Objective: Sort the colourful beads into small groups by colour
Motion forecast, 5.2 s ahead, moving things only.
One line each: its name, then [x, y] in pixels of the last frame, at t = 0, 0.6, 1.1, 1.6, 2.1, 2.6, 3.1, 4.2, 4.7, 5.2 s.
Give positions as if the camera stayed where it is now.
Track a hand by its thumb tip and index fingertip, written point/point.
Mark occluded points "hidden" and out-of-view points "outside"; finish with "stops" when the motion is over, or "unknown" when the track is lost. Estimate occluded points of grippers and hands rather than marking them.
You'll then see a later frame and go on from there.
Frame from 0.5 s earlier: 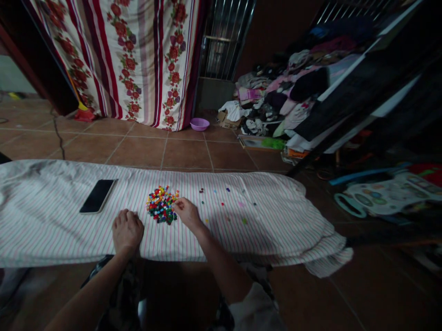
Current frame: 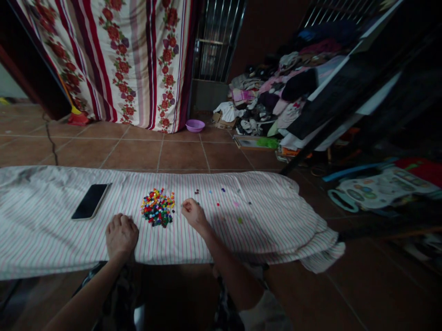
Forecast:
light grey bead: [182, 207] [223, 195] [241, 193] stops
right hand: [183, 209]/[183, 205] [224, 199]/[221, 194] [244, 196]/[241, 192] [244, 194]/[242, 192] [244, 193]/[241, 192] [245, 193]/[242, 192] [217, 193]/[213, 192] [170, 210]/[165, 209] [169, 210]/[166, 209] [176, 207]/[172, 204]

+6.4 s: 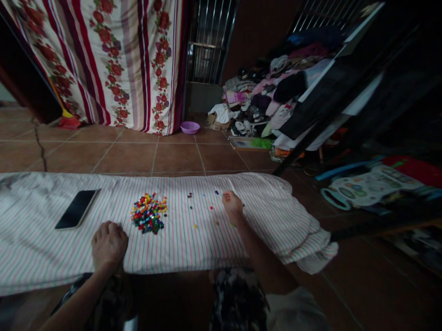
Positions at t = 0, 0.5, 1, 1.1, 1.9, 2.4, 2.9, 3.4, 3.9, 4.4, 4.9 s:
light grey bead: [224, 194] [236, 194] stops
black bead: hidden hidden hidden hidden hidden hidden [164, 214] [182, 210] [179, 228] stops
right hand: [225, 198]/[222, 195] [239, 197]/[235, 194] [239, 195]/[235, 193] [239, 195]/[235, 193] [204, 196]/[199, 193] [166, 217]/[160, 214] [166, 218]/[162, 216] [185, 215]/[179, 212] [182, 232]/[177, 229] stops

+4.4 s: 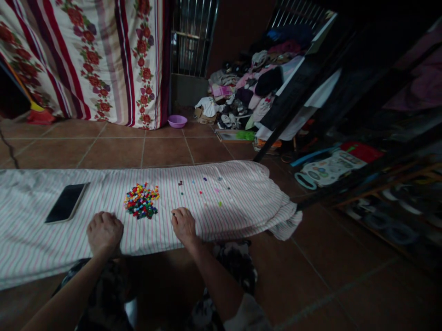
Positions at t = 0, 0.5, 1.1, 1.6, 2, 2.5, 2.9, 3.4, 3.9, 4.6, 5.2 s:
black bead: hidden hidden hidden hidden hidden [154, 212] [154, 210] [173, 203] [175, 210] stops
right hand: [174, 217]/[170, 213] [174, 216]/[172, 212] [179, 213]/[176, 211] [183, 210]/[179, 208] [171, 205]/[167, 204] [156, 214]/[153, 214] [156, 213]/[154, 214] [176, 206]/[172, 204] [176, 213]/[172, 212] stops

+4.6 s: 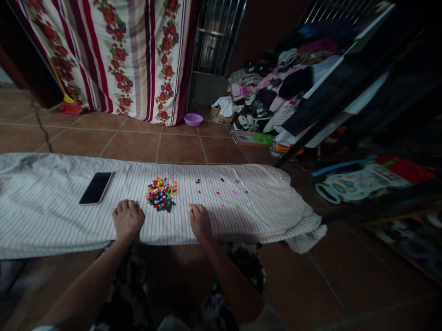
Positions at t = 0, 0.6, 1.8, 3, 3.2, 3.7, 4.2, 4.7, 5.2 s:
dark grey bead: hidden hidden hidden [177, 190] [177, 192] [181, 193] [190, 196] [226, 198] [250, 194]
right hand: [192, 212]/[188, 207] [191, 210]/[189, 207] [178, 193]/[173, 190] [179, 192]/[179, 191] [179, 194]/[179, 193] [184, 196]/[179, 195] [192, 199]/[188, 197] [227, 201]/[224, 198] [253, 197]/[249, 194]

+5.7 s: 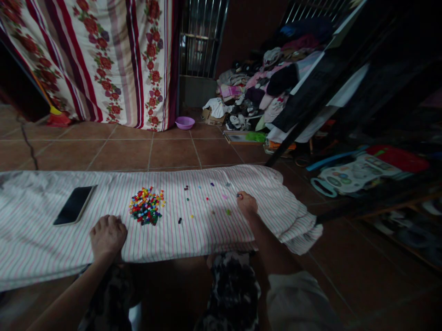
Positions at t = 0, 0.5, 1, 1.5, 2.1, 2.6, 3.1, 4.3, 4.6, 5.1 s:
dark blue bead: hidden hidden hidden hidden hidden hidden [158, 206] [216, 183] stops
right hand: [242, 198]/[238, 195] [242, 198]/[239, 195] [233, 192]/[229, 188] [180, 205]/[176, 204] [160, 215]/[158, 214] [160, 215]/[157, 212] [163, 211]/[160, 209] [221, 185]/[217, 183] stops

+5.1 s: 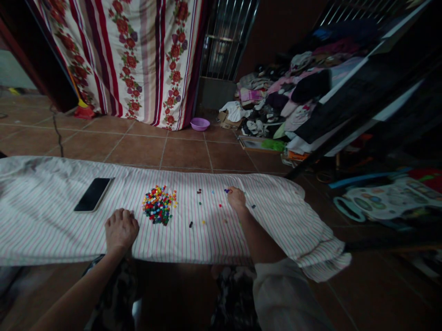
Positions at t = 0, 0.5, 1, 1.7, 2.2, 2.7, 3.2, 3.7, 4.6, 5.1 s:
yellow bead: hidden hidden hidden hidden hidden [175, 201] [197, 195] [203, 215] [206, 225] [204, 224]
right hand: [232, 192]/[228, 190] [232, 193]/[228, 188] [222, 193]/[217, 190] [184, 203]/[178, 201] [178, 204]/[175, 203] [178, 203]/[174, 202] [199, 199]/[195, 196] [205, 219]/[201, 217] [207, 228]/[204, 226] [206, 227]/[203, 224]

